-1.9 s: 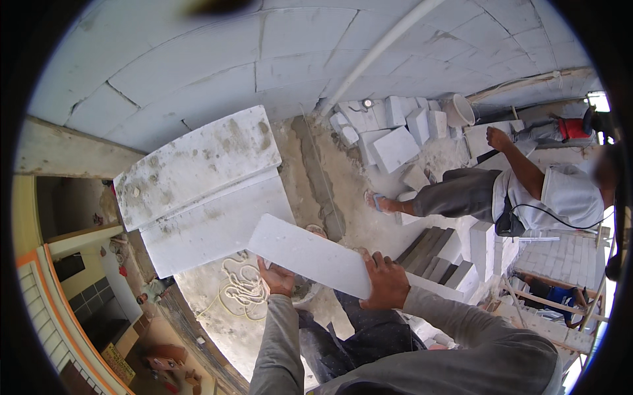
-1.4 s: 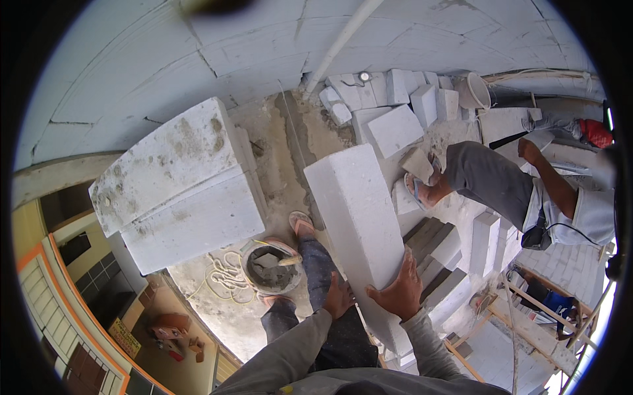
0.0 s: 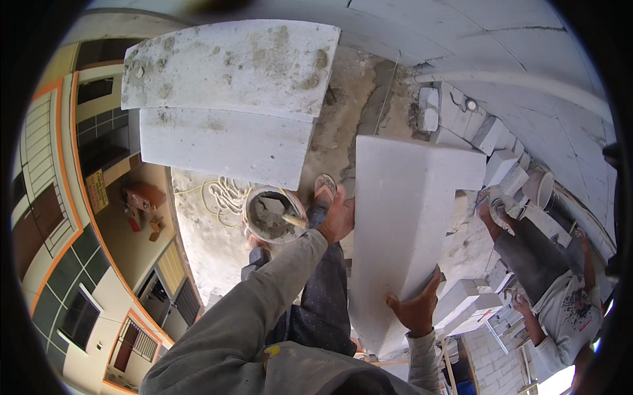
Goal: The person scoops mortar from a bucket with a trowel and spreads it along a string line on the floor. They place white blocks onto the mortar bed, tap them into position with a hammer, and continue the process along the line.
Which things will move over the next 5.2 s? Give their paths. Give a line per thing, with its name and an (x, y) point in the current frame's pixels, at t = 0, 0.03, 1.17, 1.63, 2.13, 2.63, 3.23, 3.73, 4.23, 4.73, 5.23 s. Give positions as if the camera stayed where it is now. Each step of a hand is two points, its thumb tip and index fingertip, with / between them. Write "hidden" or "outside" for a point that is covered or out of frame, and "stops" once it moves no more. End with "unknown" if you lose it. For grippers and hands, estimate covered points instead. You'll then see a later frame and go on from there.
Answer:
long white concrete block: (401, 232) (396, 238) (98, 198) (161, 204) (158, 222) (156, 239) (125, 230) (165, 205) (151, 237) (161, 206) (159, 221)
trowel with wooden handle: (283, 212) (283, 212) (283, 212) (288, 208) (271, 212) (277, 217) (233, 375) (158, 343) hidden outside outside
left hand: (339, 192)/(362, 195) (337, 196)/(361, 196) (100, 268)/(80, 216) (105, 317)/(45, 253) unknown
right hand: (389, 290)/(435, 260) (386, 300)/(433, 267) (236, 208)/(250, 160) (284, 218)/(288, 211) (272, 223)/(274, 221) (282, 227)/(291, 224) (249, 382)/(249, 380) (192, 351)/(186, 361) unknown

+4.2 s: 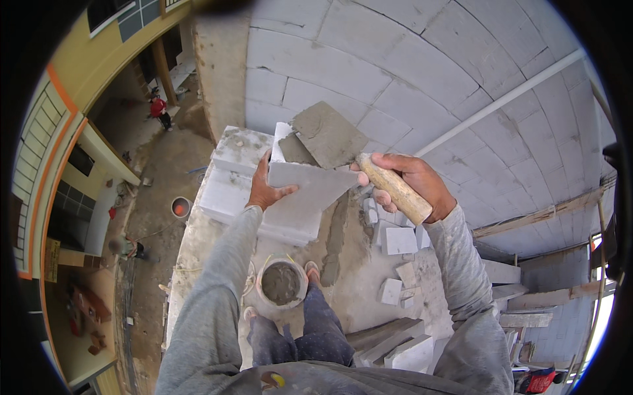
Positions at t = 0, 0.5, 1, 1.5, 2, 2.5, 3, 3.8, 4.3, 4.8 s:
trowel with wooden handle: (358, 158) (373, 179) (389, 194) (352, 187) (319, 214) (405, 196) (385, 139) (324, 186) (382, 189) (345, 127)
left hand: (296, 190)/(273, 152) (293, 194)/(270, 158) (292, 194)/(272, 168) (291, 194)/(271, 165) (288, 192)/(270, 160) (292, 196)/(271, 163) (290, 198)/(267, 164) (292, 192)/(269, 159) (293, 197)/(268, 162) (293, 197)/(264, 162)
right hand: (379, 156)/(362, 170) (388, 189)/(367, 198) (401, 208)/(378, 212) (348, 231)/(362, 218) (324, 253)/(324, 238) (414, 211)/(394, 214) (401, 146)/(381, 159) (344, 202)/(321, 217) (398, 200)/(381, 209) (354, 139)/(341, 157)

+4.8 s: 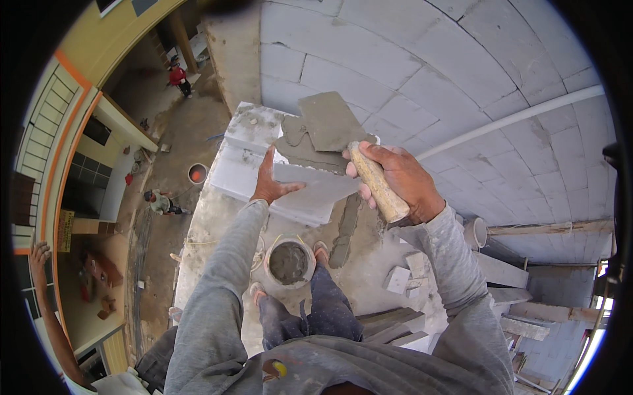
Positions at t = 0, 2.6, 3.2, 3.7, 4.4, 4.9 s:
trowel with wooden handle: (351, 146) (281, 278) (390, 217) (384, 214) (402, 210) (382, 144)
right hand: (368, 145)/(352, 162) (287, 286)/(288, 287) (361, 254)/(380, 242) (368, 265)/(375, 243) (411, 227)/(396, 230) (398, 147)/(385, 158)

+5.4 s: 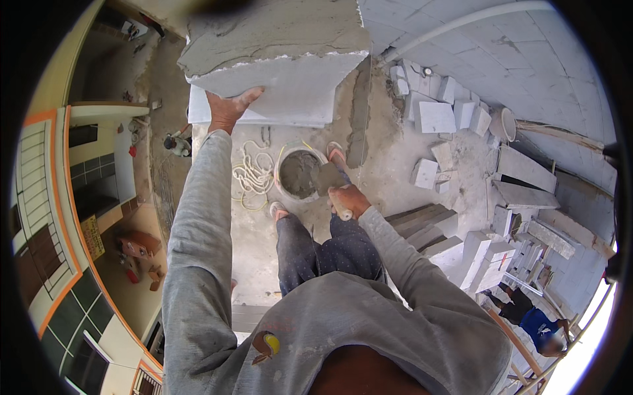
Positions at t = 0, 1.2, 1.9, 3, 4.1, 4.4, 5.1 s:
long white concrete block: (277, 64) (350, 82) (399, 110) (373, 90) stops
trowel with wooden handle: (333, 188) hidden (295, 182) stops
left hand: (263, 94)/(235, 71) (325, 108)/(343, 111) (320, 87)/(303, 77) (318, 97)/(296, 90) (316, 99)/(295, 92) (317, 99)/(295, 92) (318, 96)/(296, 87)
right hand: (331, 189)/(333, 194) (395, 149)/(428, 106) (394, 126)/(422, 110) (365, 100)/(390, 88) (362, 96)/(387, 84) (363, 95)/(387, 87) (367, 88)/(386, 87)

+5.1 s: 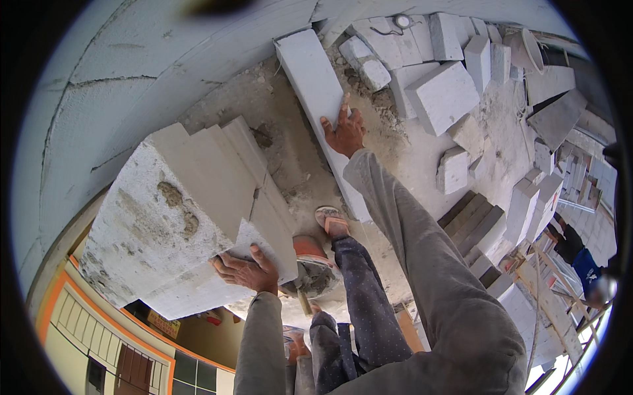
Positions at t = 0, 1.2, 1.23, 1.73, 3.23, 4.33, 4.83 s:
long white concrete block: (324, 114) (342, 150) (343, 151) (339, 143) (342, 137) (344, 155) (344, 150)
left hand: (253, 246)/(218, 249) (358, 177)/(343, 175) (359, 177)/(342, 175) (358, 173)/(338, 168) (361, 168)/(339, 162) (362, 170)/(338, 163) (362, 171)/(336, 158)
right hand: (321, 122)/(349, 96) (339, 115)/(355, 93) (356, 123)/(365, 104) (342, 201)/(362, 180) (426, 193)/(412, 192) (383, 170)/(386, 164) (377, 182)/(377, 176)

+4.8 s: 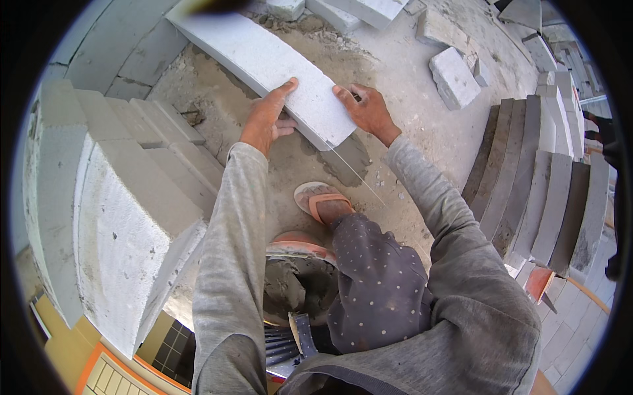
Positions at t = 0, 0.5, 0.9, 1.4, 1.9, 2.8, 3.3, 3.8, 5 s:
long white concrete block: (267, 69) (267, 69) (261, 66) (250, 59) (250, 63) (241, 54) (240, 53) (245, 62) (264, 54)
left hand: (297, 77)/(277, 99) (299, 103)/(286, 119) (295, 113)/(293, 124) (292, 121)/(287, 122) (132, 186)/(103, 167) (143, 201)/(114, 175) (150, 209)/(125, 186) (152, 213)/(129, 189) (148, 190)/(130, 170)
right hand: (335, 90)/(342, 96) (350, 101)/(359, 90) (355, 123)/(362, 96) (329, 119)/(339, 80) (341, 151)/(347, 95) (250, 79)/(259, 21) (260, 79)/(264, 29) (179, 20)/(187, 17) (466, 343)/(463, 335)

